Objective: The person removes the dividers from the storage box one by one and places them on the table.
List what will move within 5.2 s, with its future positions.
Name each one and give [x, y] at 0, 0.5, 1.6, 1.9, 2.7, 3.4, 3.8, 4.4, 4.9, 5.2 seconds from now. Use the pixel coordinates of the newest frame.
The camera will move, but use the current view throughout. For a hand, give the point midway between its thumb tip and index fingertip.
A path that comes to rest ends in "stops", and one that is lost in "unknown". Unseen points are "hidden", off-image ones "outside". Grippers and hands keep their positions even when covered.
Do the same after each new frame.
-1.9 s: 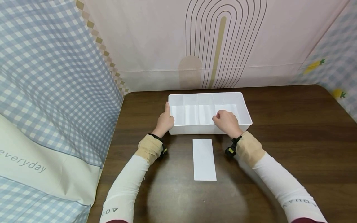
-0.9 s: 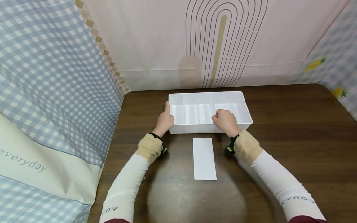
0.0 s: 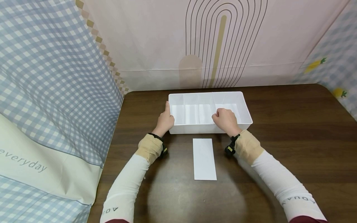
white plastic divider: [213, 110] [214, 109] [214, 108] [214, 108] [215, 106] [215, 106] [215, 105] stops
right hand: [219, 117] [219, 116] [220, 115] [220, 115] [221, 113] [222, 112] [222, 111] stops

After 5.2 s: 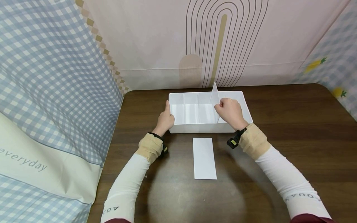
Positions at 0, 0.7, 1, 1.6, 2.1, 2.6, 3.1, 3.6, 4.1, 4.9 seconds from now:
white plastic divider: [216, 102] [216, 101] [216, 100] [217, 99] [217, 99] [218, 101] [219, 104] [220, 109] [221, 114] [222, 121]
right hand: [223, 108] [224, 107] [224, 106] [225, 106] [228, 106] [229, 108] [231, 111] [232, 116] [233, 123] [234, 130]

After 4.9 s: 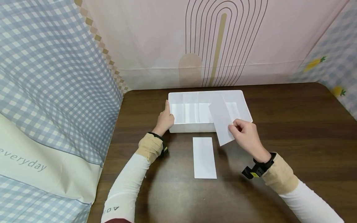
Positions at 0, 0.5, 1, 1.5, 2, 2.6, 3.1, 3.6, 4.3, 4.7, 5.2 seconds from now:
white plastic divider: [222, 120] [223, 125] [224, 129] [225, 132] [224, 137] [228, 140] [228, 144] [228, 147] [227, 148] stops
right hand: [234, 129] [237, 135] [237, 139] [237, 142] [238, 148] [240, 151] [240, 154] [239, 155] [238, 156] [239, 158] [240, 161]

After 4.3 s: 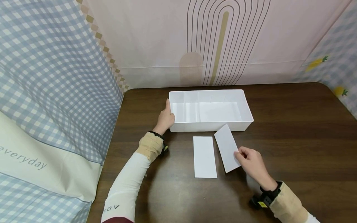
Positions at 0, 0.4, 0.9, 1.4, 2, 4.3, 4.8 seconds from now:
right hand: [239, 156] [240, 158] [241, 161] [241, 162] stops

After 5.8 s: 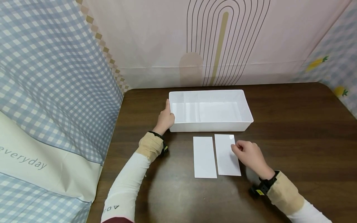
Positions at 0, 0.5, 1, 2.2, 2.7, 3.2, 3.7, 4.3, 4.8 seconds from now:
right hand: [237, 149] [233, 145] [232, 142] [224, 130] [218, 125] [217, 122] [211, 121] [207, 119] [204, 117]

